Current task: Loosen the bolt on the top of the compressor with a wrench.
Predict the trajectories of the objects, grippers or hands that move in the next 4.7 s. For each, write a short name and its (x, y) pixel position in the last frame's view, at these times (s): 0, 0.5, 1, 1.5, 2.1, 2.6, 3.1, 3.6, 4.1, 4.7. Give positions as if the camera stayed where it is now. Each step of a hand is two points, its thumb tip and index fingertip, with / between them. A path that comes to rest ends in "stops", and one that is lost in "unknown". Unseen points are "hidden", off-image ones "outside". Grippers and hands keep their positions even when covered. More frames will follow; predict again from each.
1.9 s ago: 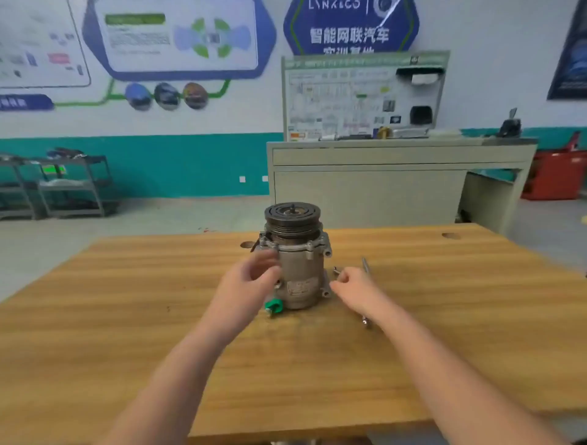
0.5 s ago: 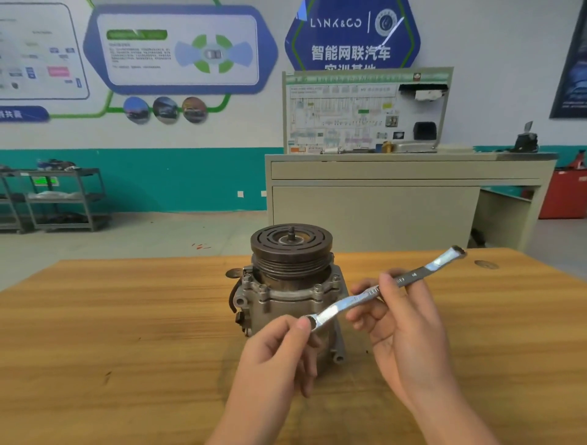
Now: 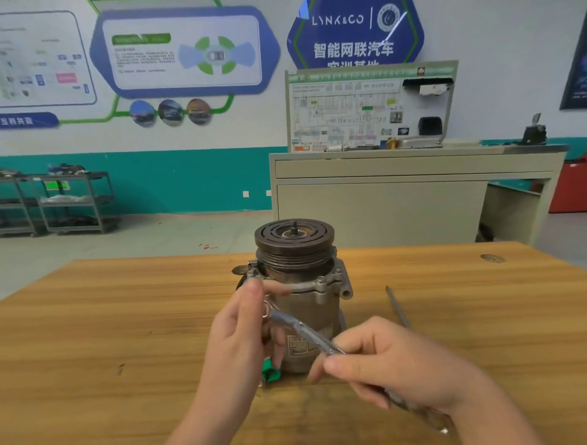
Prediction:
silver offset ring wrench: (338, 354) (357, 293) (460, 290) (393, 295) (426, 309) (448, 267) (387, 324) (418, 253) (429, 281) (374, 309)
left hand: (258, 272)/(293, 295) (275, 298)/(299, 297) (268, 260)/(244, 230) (306, 298)/(264, 245) (308, 295)/(249, 250) (311, 293)/(244, 249) (315, 296)/(238, 253) (298, 299)/(252, 242) stops
right hand: (319, 356)/(307, 377) (356, 296)/(398, 252) (415, 246)/(388, 275) (319, 246)/(348, 288) (373, 249)/(363, 286) (374, 231)/(395, 270) (334, 257)/(350, 300) (397, 233)/(389, 250) (373, 253)/(373, 277) (330, 272)/(339, 256)

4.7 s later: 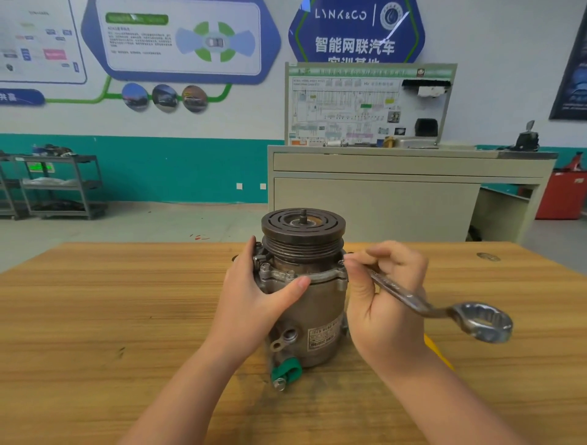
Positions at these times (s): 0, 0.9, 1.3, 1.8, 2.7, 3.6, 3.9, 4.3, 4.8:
silver offset ring wrench: (400, 293) (451, 249) (454, 273) (453, 238) (410, 248) (412, 250) (455, 238) (386, 309) (439, 240)
left hand: (314, 280)/(265, 227) (314, 281)/(264, 226) (313, 281)/(266, 227) (312, 282)/(265, 228) (297, 282)/(260, 225) stops
right hand: (357, 254)/(362, 240) (411, 233)/(398, 236) (415, 242)/(402, 242) (425, 224)/(415, 232) (400, 234)/(397, 236) (404, 235)/(396, 238) (430, 221)/(412, 232) (350, 274)/(340, 271) (424, 224)/(410, 230)

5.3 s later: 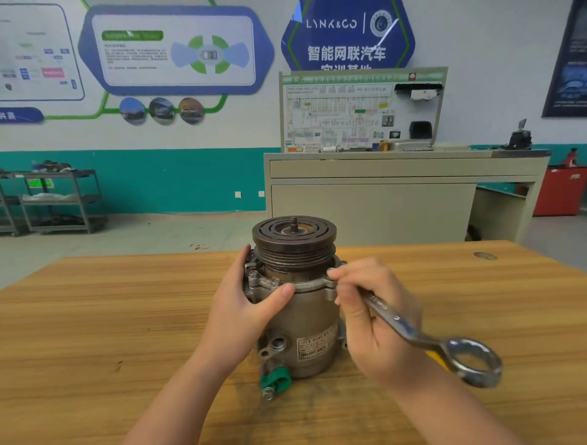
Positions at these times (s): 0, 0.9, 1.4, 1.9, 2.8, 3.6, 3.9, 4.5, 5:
silver offset ring wrench: (391, 317) (412, 289) (406, 251) (441, 259) (446, 239) (435, 298) (385, 249) (443, 249) (335, 252)
right hand: (350, 274)/(338, 271) (355, 264)/(348, 259) (396, 236)/(388, 242) (390, 236)/(382, 246) (425, 221)/(413, 232) (393, 261)/(382, 255) (382, 236)/(378, 241) (395, 234)/(394, 233) (319, 248)/(318, 253)

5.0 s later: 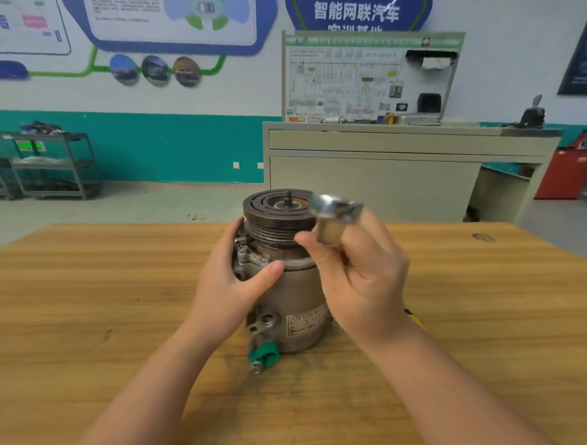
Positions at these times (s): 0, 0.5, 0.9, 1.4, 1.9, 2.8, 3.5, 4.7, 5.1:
silver offset ring wrench: (328, 229) (408, 226) (448, 231) (426, 282) (451, 220) (426, 231) (409, 285) (438, 245) (429, 226)
right hand: (311, 224)/(311, 230) (397, 211)/(385, 215) (406, 208)/(400, 221) (379, 239)/(376, 242) (421, 201)/(414, 211) (421, 210)/(407, 216) (363, 248)/(345, 248) (422, 220)/(407, 223) (418, 209)/(406, 217)

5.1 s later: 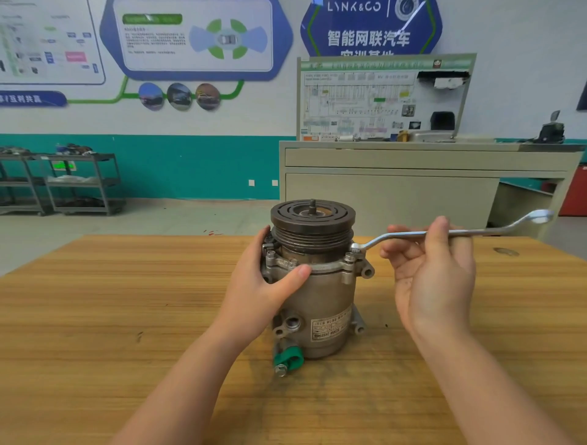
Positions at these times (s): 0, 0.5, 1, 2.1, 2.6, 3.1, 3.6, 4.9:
silver offset ring wrench: (451, 233) (379, 303) (426, 232) (435, 233) (437, 266) (426, 232) (461, 237) (443, 266)
right hand: (440, 217)/(428, 224) (350, 267)/(350, 262) (424, 215)/(413, 221) (424, 216)/(411, 223) (383, 242)/(367, 241) (420, 215)/(409, 222) (411, 216)/(406, 230) (395, 237)/(387, 245)

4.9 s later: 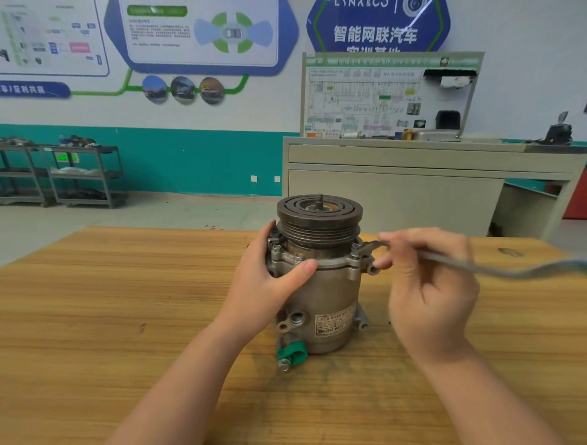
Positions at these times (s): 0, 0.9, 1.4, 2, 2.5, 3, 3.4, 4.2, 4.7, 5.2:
silver offset ring wrench: (454, 262) (429, 225) (467, 238) (415, 226) (471, 220) (464, 272) (422, 231) (411, 296) (428, 232) (477, 230)
right hand: (406, 232)/(397, 241) (429, 211)/(419, 216) (409, 218)/(403, 224) (404, 214)/(403, 218) (433, 196)/(428, 213) (427, 238)/(440, 234) (416, 220)/(411, 221) (377, 256)/(366, 250) (423, 217)/(413, 224) (435, 212)/(429, 220)

